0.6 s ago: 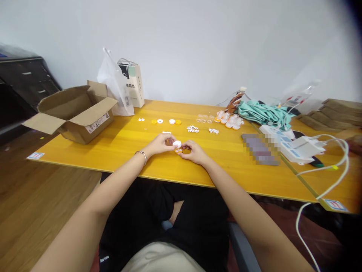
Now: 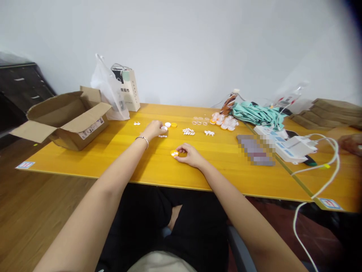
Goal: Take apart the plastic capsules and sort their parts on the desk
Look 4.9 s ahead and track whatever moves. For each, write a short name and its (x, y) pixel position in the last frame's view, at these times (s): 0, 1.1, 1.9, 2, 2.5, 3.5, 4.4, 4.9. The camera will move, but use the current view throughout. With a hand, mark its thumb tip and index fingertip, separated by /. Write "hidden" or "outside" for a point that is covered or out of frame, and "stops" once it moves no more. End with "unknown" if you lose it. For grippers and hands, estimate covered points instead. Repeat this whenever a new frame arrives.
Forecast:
small white round piece: (176, 153) (176, 153) (175, 152) (175, 152) hidden hidden (163, 139) (163, 139)
left hand: (165, 130)/(162, 131) (172, 152)/(174, 152) (176, 155)/(172, 153) (176, 155)/(172, 153) (171, 146)/(169, 146) (167, 146)/(167, 144) (175, 159)/(173, 154) (173, 162)/(173, 157)

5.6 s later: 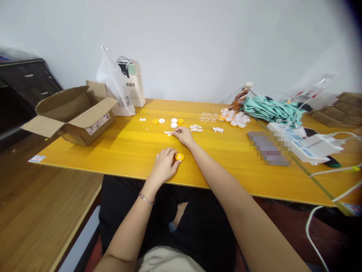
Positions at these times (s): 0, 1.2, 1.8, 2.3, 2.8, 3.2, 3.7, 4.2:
orange plastic disc: (179, 156) (179, 156) (180, 157) (181, 152) (183, 150) (184, 149) stops
left hand: (180, 160)/(179, 154) (177, 156)/(178, 156) (176, 158)/(175, 158) (178, 151)/(179, 153) (179, 148)/(181, 150) (179, 149)/(183, 151) (179, 148)/(184, 150) (178, 151)/(182, 152)
right hand: (171, 132)/(174, 133) (179, 160)/(179, 155) (179, 160)/(179, 155) (181, 155)/(180, 151) (184, 153)/(182, 149) (186, 152)/(183, 147) stops

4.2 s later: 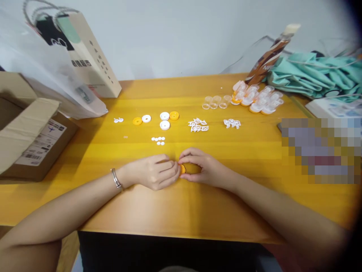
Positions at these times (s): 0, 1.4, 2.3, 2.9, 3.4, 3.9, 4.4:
orange plastic disc: (182, 169) (177, 169) (177, 165) (177, 165) (133, 117) stops
left hand: (172, 175)/(178, 174) (122, 138)/(123, 139) (169, 170)/(175, 161) (178, 173)/(183, 159) (135, 122)/(134, 117) (138, 123)/(137, 119) (169, 168)/(181, 160)
right hand: (183, 175)/(178, 167) (182, 174)/(176, 167) (182, 170)/(175, 162) (184, 173)/(180, 157) (184, 168)/(183, 156) (185, 166)/(183, 157) (192, 152)/(190, 150)

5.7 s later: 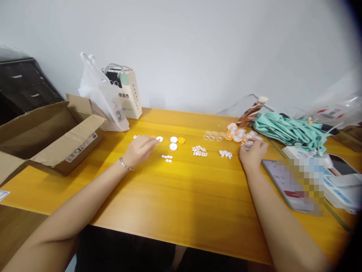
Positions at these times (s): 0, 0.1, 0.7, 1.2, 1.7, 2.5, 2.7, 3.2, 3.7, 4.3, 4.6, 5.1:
small white peg with round base: (142, 139) (140, 136) (135, 137) stops
clear plastic capsule dome: (248, 145) (248, 145) (249, 150) (246, 175) (192, 176) (188, 169) (189, 170) (188, 173) stops
white round capsule base: hidden hidden (249, 152) (245, 177) (191, 179) (187, 172) (189, 173) (188, 175) stops
left hand: (153, 146)/(159, 144) (140, 136)/(144, 134) (135, 137)/(136, 136) (138, 137)/(139, 133) (159, 154)/(163, 148) (190, 178)/(192, 168) (188, 179)/(192, 166) (188, 183)/(190, 168) (189, 182)/(192, 163) stops
right hand: (243, 145)/(248, 139) (242, 146)/(248, 139) (240, 151)/(247, 150) (234, 173)/(242, 174) (186, 182)/(191, 177) (183, 176)/(190, 172) (184, 174)/(193, 172) (186, 177)/(188, 174) (188, 176)/(188, 171) (186, 177)/(189, 163) stops

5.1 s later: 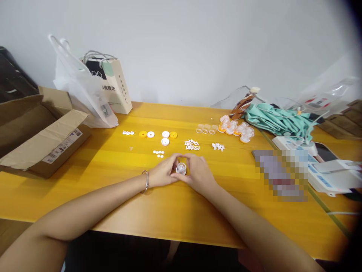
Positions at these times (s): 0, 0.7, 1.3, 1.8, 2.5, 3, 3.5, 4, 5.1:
clear plastic capsule dome: (182, 168) (182, 168) (182, 168) (181, 166) (182, 165) (197, 128) (194, 127) stops
left hand: (179, 176)/(184, 158) (179, 177)/(184, 160) (180, 176)/(183, 163) (181, 176)/(183, 161) (180, 176)/(182, 162) (182, 178)/(183, 160) (182, 178)/(184, 158) (183, 178)/(181, 165) (179, 167)/(179, 163)
right hand: (177, 171)/(181, 158) (179, 172)/(180, 163) (179, 172)/(177, 161) (177, 172)/(182, 159) (178, 170)/(180, 163) (193, 130)/(195, 121) (192, 130)/(192, 125) (189, 167)/(189, 156) (179, 178)/(177, 170)

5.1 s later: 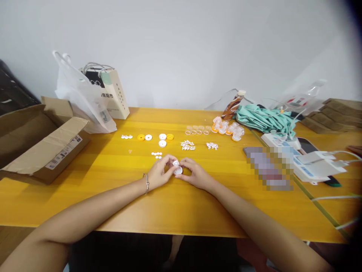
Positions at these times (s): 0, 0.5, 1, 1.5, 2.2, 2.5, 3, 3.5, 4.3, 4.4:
small white plastic toy insert: (176, 163) (174, 163) (178, 168) (179, 170) (180, 170) (178, 166) stops
left hand: (176, 165)/(176, 162) (177, 167)/(174, 162) (177, 171)/(181, 164) (177, 171)/(181, 168) (177, 171)/(180, 170) (177, 169)/(180, 165) stops
right hand: (177, 176)/(175, 169) (182, 171)/(179, 164) (180, 172)/(177, 168) (182, 169)/(176, 166) (182, 169)/(177, 169) (181, 165)/(179, 164) (181, 166)/(180, 162) (180, 163)/(184, 165) (182, 166)/(186, 167) (182, 166)/(186, 167)

